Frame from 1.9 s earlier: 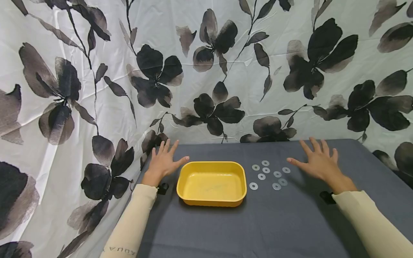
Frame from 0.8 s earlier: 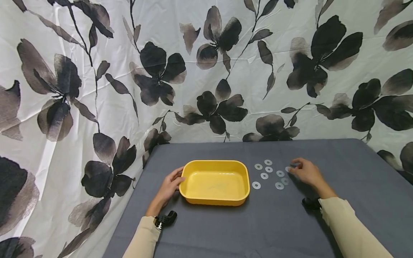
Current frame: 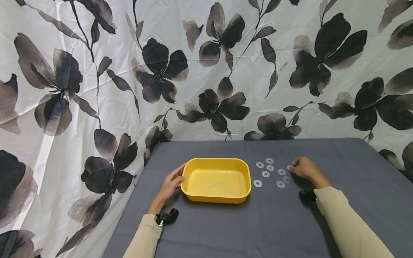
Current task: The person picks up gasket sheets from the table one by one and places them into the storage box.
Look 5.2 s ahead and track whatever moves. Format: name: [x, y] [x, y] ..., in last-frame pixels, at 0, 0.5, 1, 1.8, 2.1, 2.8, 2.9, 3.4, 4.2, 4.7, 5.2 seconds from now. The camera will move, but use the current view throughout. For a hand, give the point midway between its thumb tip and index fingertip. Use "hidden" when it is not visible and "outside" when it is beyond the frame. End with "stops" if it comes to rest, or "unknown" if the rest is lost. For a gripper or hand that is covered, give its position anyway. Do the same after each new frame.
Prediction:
gray ring gasket: [290, 168] [293, 168] [292, 168] [284, 161] [280, 159] [264, 154] [262, 153] [246, 151] [220, 155] [209, 159] [203, 163]
right hand: [298, 169] [297, 168] [295, 169] [286, 163] [283, 160] [268, 155] [265, 154] [249, 153] [223, 156] [212, 159] [206, 165]

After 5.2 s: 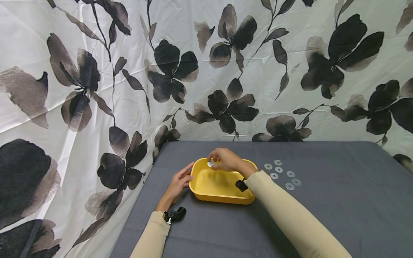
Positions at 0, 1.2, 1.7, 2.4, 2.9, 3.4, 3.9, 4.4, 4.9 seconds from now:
gray ring gasket: [211, 163] [206, 170] [207, 172] [210, 175] stops
right hand: [214, 165] [209, 172] [210, 172] [245, 152] [279, 155] [284, 161] [284, 163] [285, 162] [284, 158]

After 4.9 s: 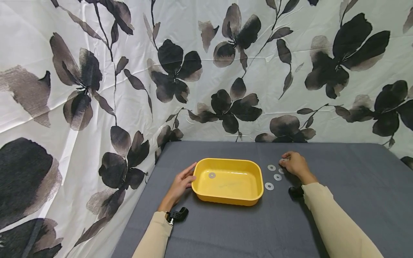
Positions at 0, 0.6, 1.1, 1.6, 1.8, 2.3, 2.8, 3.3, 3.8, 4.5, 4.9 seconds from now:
gray ring gasket: [283, 161] [280, 159] [276, 157] [273, 156] [271, 155] [266, 154] [259, 153] [246, 156] [237, 158] [227, 162] [223, 165]
right hand: [288, 160] [285, 160] [281, 158] [278, 157] [276, 157] [271, 155] [264, 155] [251, 157] [241, 160] [231, 164] [228, 166]

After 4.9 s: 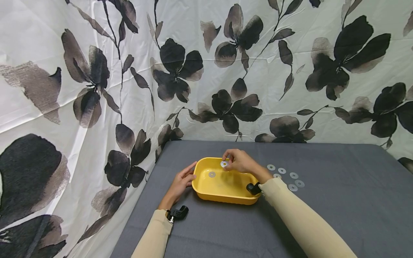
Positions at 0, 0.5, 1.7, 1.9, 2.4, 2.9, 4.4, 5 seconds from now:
gray ring gasket: [224, 164] [221, 167] [220, 175] stops
right hand: [228, 166] [226, 169] [224, 174] [225, 171] [246, 158] [282, 163] [301, 175] [298, 172]

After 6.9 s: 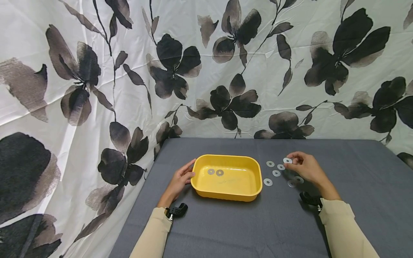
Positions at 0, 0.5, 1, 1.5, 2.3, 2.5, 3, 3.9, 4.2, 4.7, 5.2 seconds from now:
gray ring gasket: [288, 161] [285, 160] [281, 159] [276, 159] [260, 160] [255, 158] [245, 156] [232, 160] [230, 163] stops
right hand: [291, 162] [289, 161] [285, 161] [279, 160] [264, 162] [258, 161] [248, 159] [236, 163] [234, 165] stops

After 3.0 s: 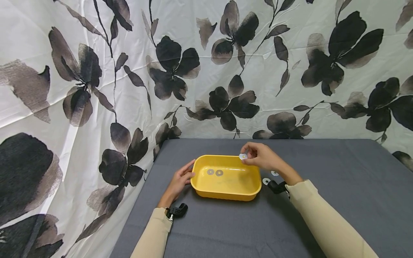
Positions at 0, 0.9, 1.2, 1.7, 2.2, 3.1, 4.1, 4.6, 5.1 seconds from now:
gray ring gasket: [243, 156] [231, 160] [229, 163] [227, 164] [227, 165] [224, 173] stops
right hand: [247, 159] [235, 163] [233, 165] [231, 165] [231, 166] [236, 160] [285, 167] [300, 177] [302, 179]

